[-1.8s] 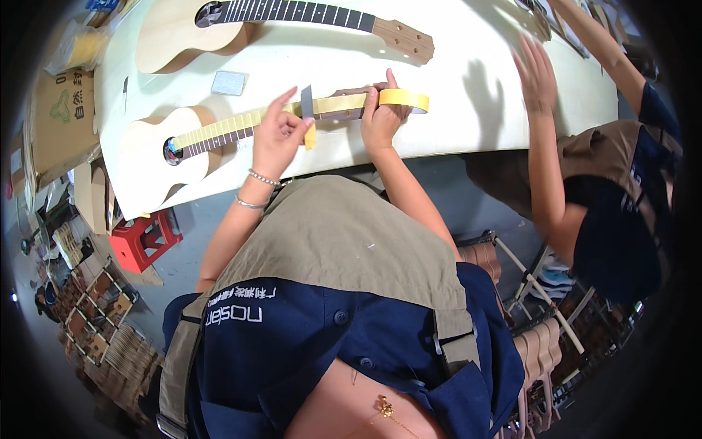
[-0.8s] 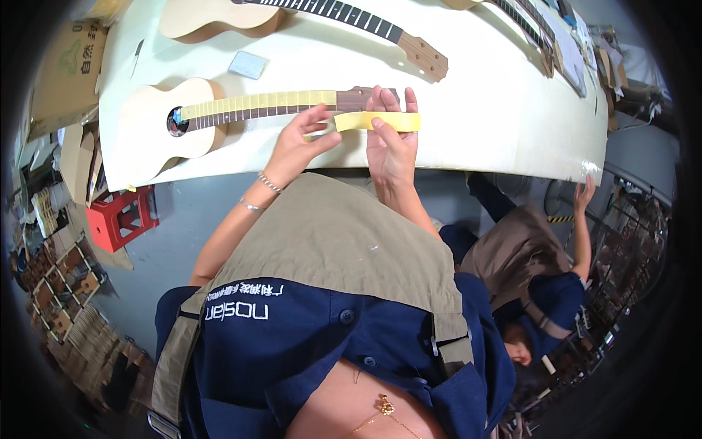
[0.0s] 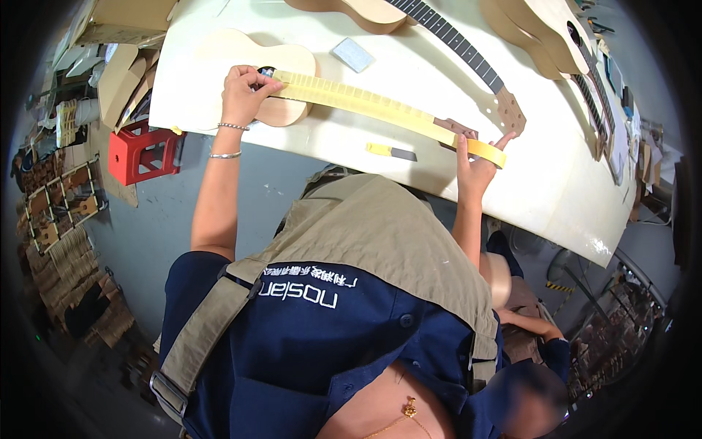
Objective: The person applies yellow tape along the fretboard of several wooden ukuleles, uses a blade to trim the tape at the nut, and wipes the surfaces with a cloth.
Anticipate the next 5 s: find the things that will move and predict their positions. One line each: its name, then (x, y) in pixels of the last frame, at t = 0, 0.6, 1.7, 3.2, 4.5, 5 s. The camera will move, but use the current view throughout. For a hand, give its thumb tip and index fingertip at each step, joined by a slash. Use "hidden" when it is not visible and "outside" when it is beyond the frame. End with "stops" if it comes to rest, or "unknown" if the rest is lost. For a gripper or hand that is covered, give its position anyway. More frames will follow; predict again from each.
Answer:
yellow tape roll: (480, 151) (478, 149) (475, 150) (535, 137) (528, 129) (526, 129)
blade with yellow taped handle: (392, 151) (392, 151) (414, 129) (409, 90) hidden (487, 89)
left hand: (279, 86)/(270, 84) (307, 122)/(290, 81) (421, 131)/(417, 108) outside (446, 101)/(461, 87) (486, 94)/(489, 73)
right hand: (461, 135)/(512, 134) (455, 131)/(507, 134) (450, 131)/(480, 123) (519, 119)/(544, 127) (518, 109)/(540, 124) (513, 106)/(516, 104)

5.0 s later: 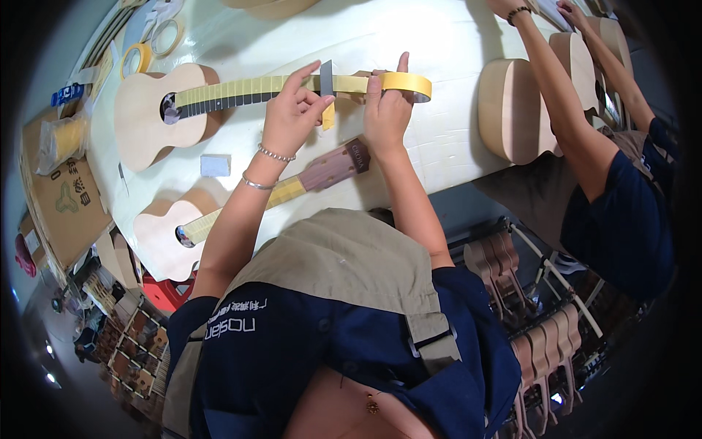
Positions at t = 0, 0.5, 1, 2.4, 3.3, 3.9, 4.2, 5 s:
yellow tape roll: (405, 87) (370, 137) (364, 115) (411, 91) (398, 105) (370, 30) stops
blade with yellow taped handle: (327, 93) (330, 84) (310, 141) hidden (332, 95) (300, 136) stops
small gray-blue sanding block: (215, 166) (215, 166) (215, 166) (215, 166) (215, 166) (215, 166) (215, 166) (199, 113)
left hand: (330, 100)/(319, 71) (332, 101)/(328, 71) (304, 121)/(301, 118) (344, 131)/(347, 93) (335, 94)/(326, 71) (321, 84)/(314, 42) (166, 115)/(144, 101) (174, 103)/(150, 89)
right hand: (370, 79)/(380, 66) (323, 137)/(316, 138) (400, 116)/(390, 89) (374, 78)/(421, 63) (361, 98)/(367, 80) (350, 73)/(350, 51) (302, 95)/(305, 85) (203, 117)/(194, 111)

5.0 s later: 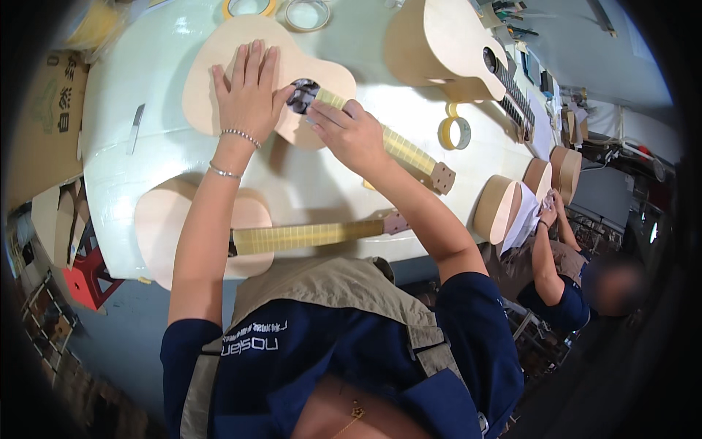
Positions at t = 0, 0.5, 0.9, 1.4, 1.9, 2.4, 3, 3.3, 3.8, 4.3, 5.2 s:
small gray-blue sanding block: (310, 114) (304, 90) (388, 111) (385, 110) (409, 111) (357, 135) (298, 167) (309, 163) stops
wooden ukulele with dark headstock: (280, 238) (280, 238) (280, 238) (280, 238) (280, 238) (280, 238) (280, 238) (280, 238) (280, 238) (277, 226) (298, 233)
wooden ukulele with brown headstock: (351, 121) (351, 121) (351, 121) (351, 121) (349, 110) (349, 100) (349, 100) (349, 100) (349, 100) (349, 100) (344, 104)
left hand: (287, 85)/(274, 48) (284, 81)/(279, 55) (299, 86)/(298, 87) (306, 89)/(301, 92) (258, 97)/(253, 95) (193, 220)/(195, 209) (228, 217)/(228, 216) (226, 212)/(225, 215) (228, 217)/(227, 218) (142, 270)/(147, 271) (368, 140)/(375, 115)
right hand: (317, 122)/(314, 111) (319, 91)/(316, 86) (391, 117)/(390, 111) (387, 115)/(388, 110) (412, 119)/(410, 106) (242, 232)/(240, 227) (307, 182)/(299, 165) (321, 201)/(322, 194) (321, 198)/(324, 192) (328, 193)/(329, 189) (342, 203)/(328, 196)

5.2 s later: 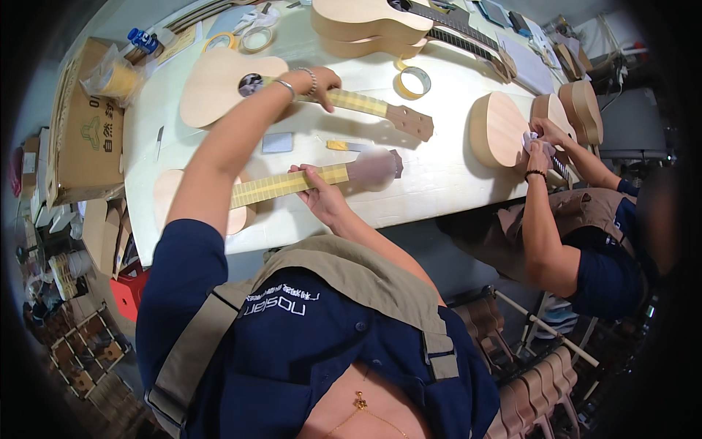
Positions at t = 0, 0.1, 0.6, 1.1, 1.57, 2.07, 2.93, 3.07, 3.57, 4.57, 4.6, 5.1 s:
wooden ukulele with dark headstock: (263, 189) (263, 191) (142, 354) (232, 356) (393, 401) (387, 359) (374, 361) (374, 361) hidden hidden hidden hidden
wooden ukulele with brown headstock: (302, 92) (288, 76) (159, 180) (204, 294) (443, 364) (398, 353) (387, 361) (387, 361) hidden hidden hidden hidden
wooden ukulele with dark fretboard: (433, 15) (433, 15) (433, 15) (433, 15) (433, 15) (433, 15) (433, 15) (433, 15) (415, 9) (253, 191) (251, 197) (249, 118)
wooden ukulele with dark fretboard: (428, 35) (428, 35) (428, 35) (428, 35) (428, 35) (428, 35) (428, 35) (428, 35) (415, 28) (250, 217) (248, 223) (240, 208)
left hand: (328, 113)/(334, 94) (304, 95)/(312, 70) (125, 131)/(126, 111) (126, 288)/(128, 197) (370, 332)/(403, 240) (406, 363)/(419, 335) (408, 292)/(412, 277) (417, 205)/(416, 196) (439, 10)/(444, 19) (270, 185)/(272, 175) (270, 197)/(272, 187) (240, 203)/(250, 189)
right hand: (311, 168)/(301, 167) (308, 170)/(301, 166) (160, 195)/(174, 173) (143, 303)/(160, 276) (417, 363)/(426, 356) (390, 354)/(395, 360) (367, 335)/(365, 335) (362, 317)/(359, 318) (404, 303)/(402, 301) (355, 213)/(355, 173) (348, 216)/(343, 178) (333, 148)/(331, 123)

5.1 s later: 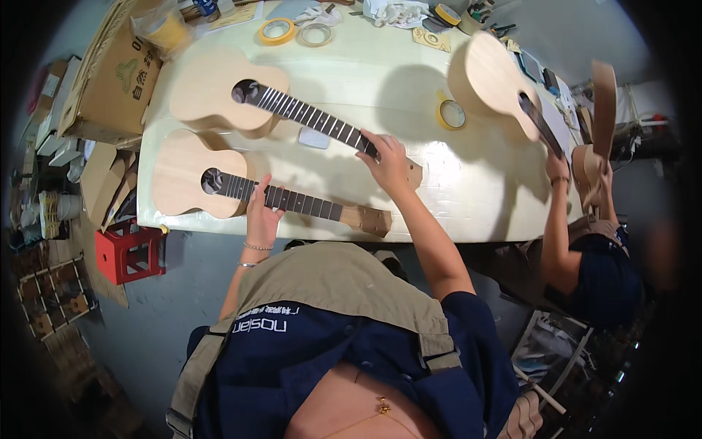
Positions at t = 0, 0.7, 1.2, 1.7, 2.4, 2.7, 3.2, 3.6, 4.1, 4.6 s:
yellow tape roll: (451, 114) (432, 121) (407, 189) (428, 203) (424, 203) (424, 204) (421, 201) (421, 200) (416, 214) (408, 201)
blade with yellow taped handle: (376, 156) (376, 156) (376, 156) (376, 156) (376, 156) (376, 156) (379, 160) (359, 189) (356, 194) (345, 203)
wooden ukulele with dark fretboard: (287, 106) (300, 92) stops
wooden ukulele with dark fretboard: (254, 192) (274, 181) stops
left hand: (257, 187)/(269, 176) (332, 213)/(339, 203) (352, 177)/(354, 169) (232, 177)/(229, 176) (239, 176)/(219, 152) (298, 205)/(287, 169) (374, 155)/(373, 150) (360, 187)/(354, 167) (359, 196)/(356, 174) (358, 211)/(352, 191)
right hand: (359, 156)/(364, 132) (433, 127)/(433, 124) (436, 187)/(441, 178) (417, 201)/(441, 183) (407, 195)/(449, 187) (403, 195)/(442, 186) (395, 190)/(419, 176) (395, 189)/(412, 173) (382, 207)/(382, 194) (388, 199)/(411, 175)

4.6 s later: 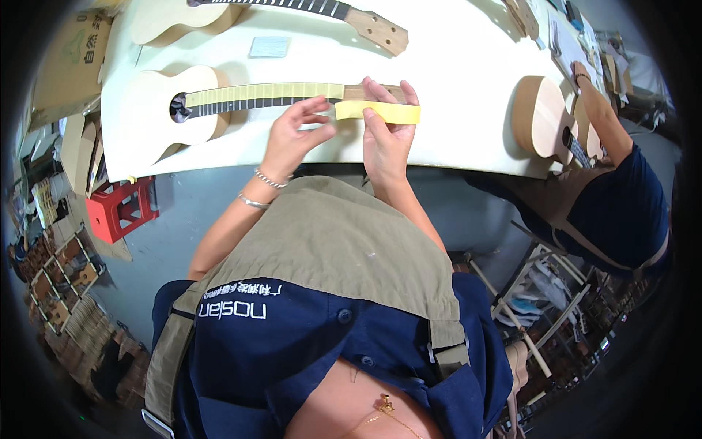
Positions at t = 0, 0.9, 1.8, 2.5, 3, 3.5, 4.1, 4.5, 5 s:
yellow tape roll: (393, 113) (423, 109) (414, 110) (410, 107) (415, 120) (380, 50) (415, 45) stops
blade with yellow taped handle: (321, 117) (301, 135) (289, 137) (332, 102) (329, 92) (303, 35) (303, 35) (303, 35) (324, 22)
left hand: (332, 126)/(325, 101) (200, 106)/(188, 106) (323, 140)/(329, 121) (339, 107)/(333, 77) (333, 92)/(327, 58) (336, 37)/(335, 38) outside outside (336, 60)/(345, 41)
right hand: (367, 110)/(400, 82) (398, 96)/(455, 87) (385, 96)/(430, 84) (381, 95)/(410, 78) (366, 110)/(372, 91) (399, 52)/(414, 35) (390, 33)/(440, 29) (391, 32)/(445, 32) (385, 28)/(432, 24)

